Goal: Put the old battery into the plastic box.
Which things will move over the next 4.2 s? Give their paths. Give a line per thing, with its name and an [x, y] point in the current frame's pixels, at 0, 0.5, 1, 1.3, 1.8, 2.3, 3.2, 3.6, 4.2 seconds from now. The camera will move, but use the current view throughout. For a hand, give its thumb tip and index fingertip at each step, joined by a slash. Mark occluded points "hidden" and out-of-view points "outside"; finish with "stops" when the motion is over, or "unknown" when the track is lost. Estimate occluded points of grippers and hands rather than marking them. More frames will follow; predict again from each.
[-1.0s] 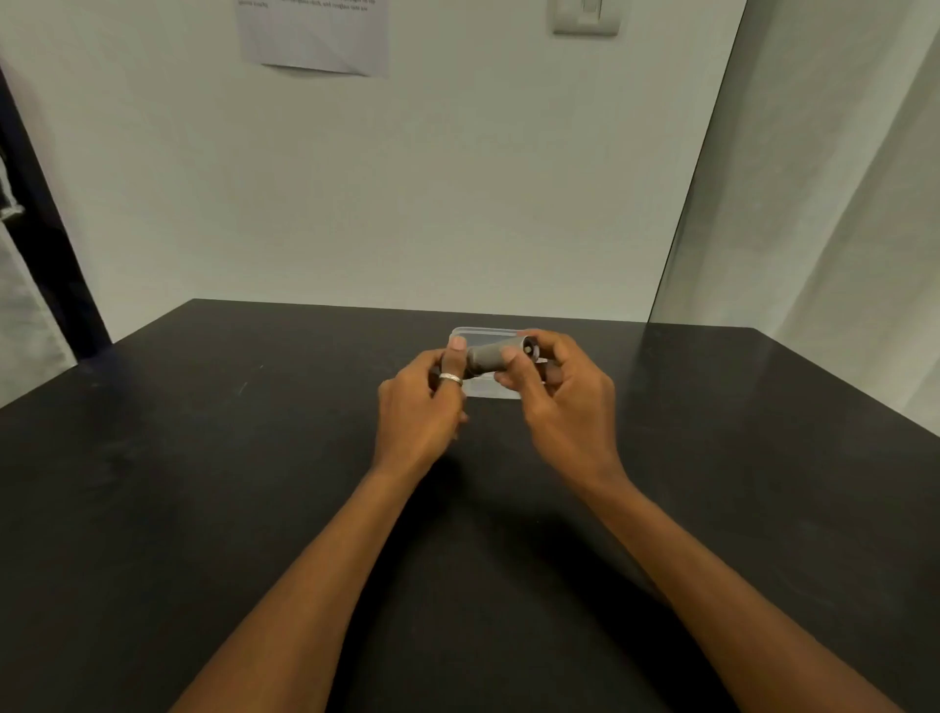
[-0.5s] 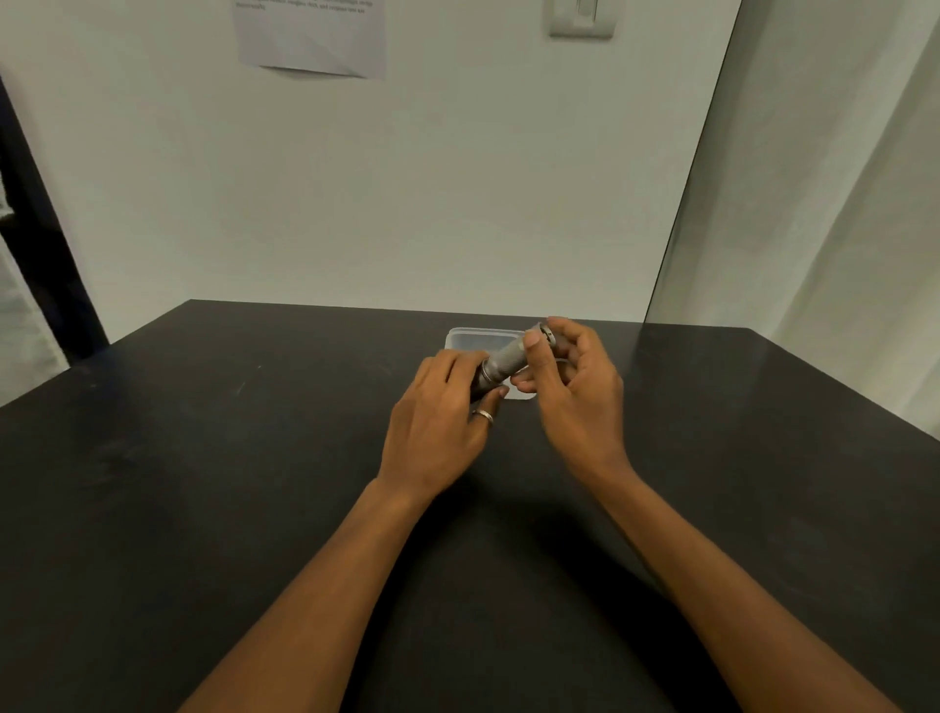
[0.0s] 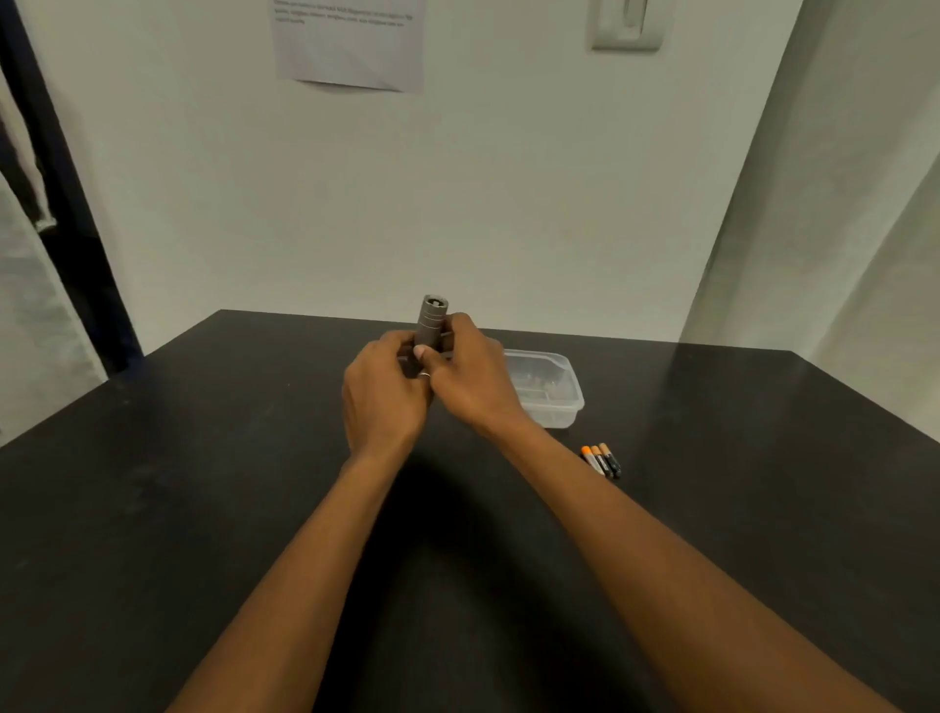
grey metal flashlight: [429, 332] [379, 329] [375, 340] stops
left hand: [425, 358]/[421, 338] [371, 350]/[372, 343] [366, 369]/[354, 340] [463, 398]/[433, 358] [518, 424]/[496, 362] [513, 411]/[500, 391] stops
right hand: [425, 349]/[434, 335] [376, 342]/[383, 333] [384, 348]/[412, 346] [487, 350]/[486, 352] [612, 474]/[574, 440] [556, 425]/[552, 396] [608, 442]/[594, 430] [608, 477]/[576, 444] [525, 376]/[549, 371]

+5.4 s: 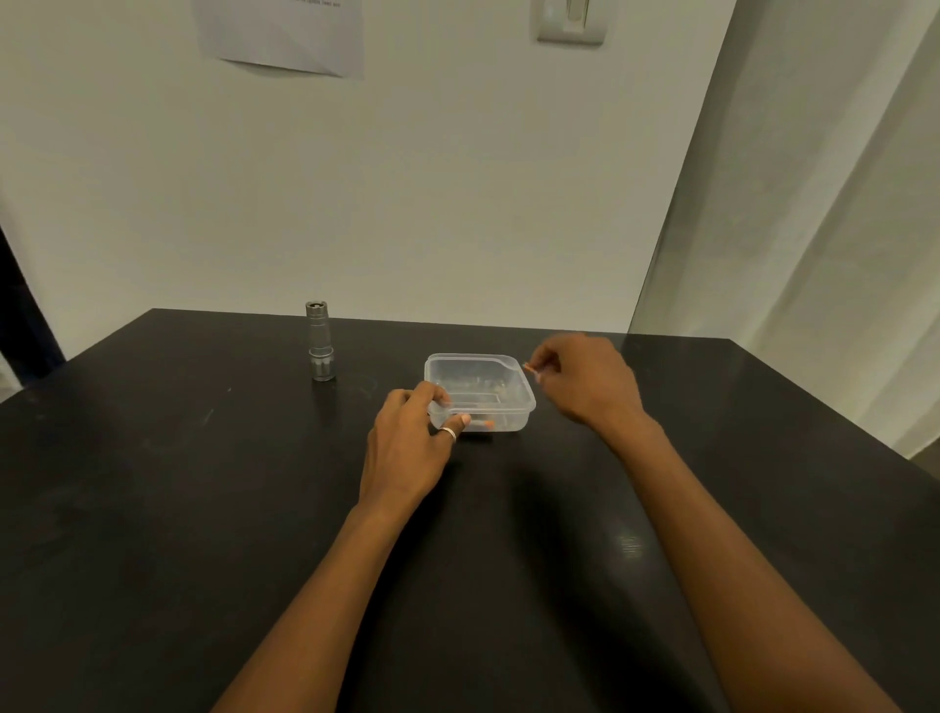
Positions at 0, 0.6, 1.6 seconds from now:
black and copper battery: [535, 372] [467, 387] hidden
left hand: [464, 412]/[448, 395] [464, 414]/[448, 396] [464, 417]/[440, 371]
right hand: [544, 372]/[531, 370] [492, 374]/[470, 372] [479, 426]/[461, 398]

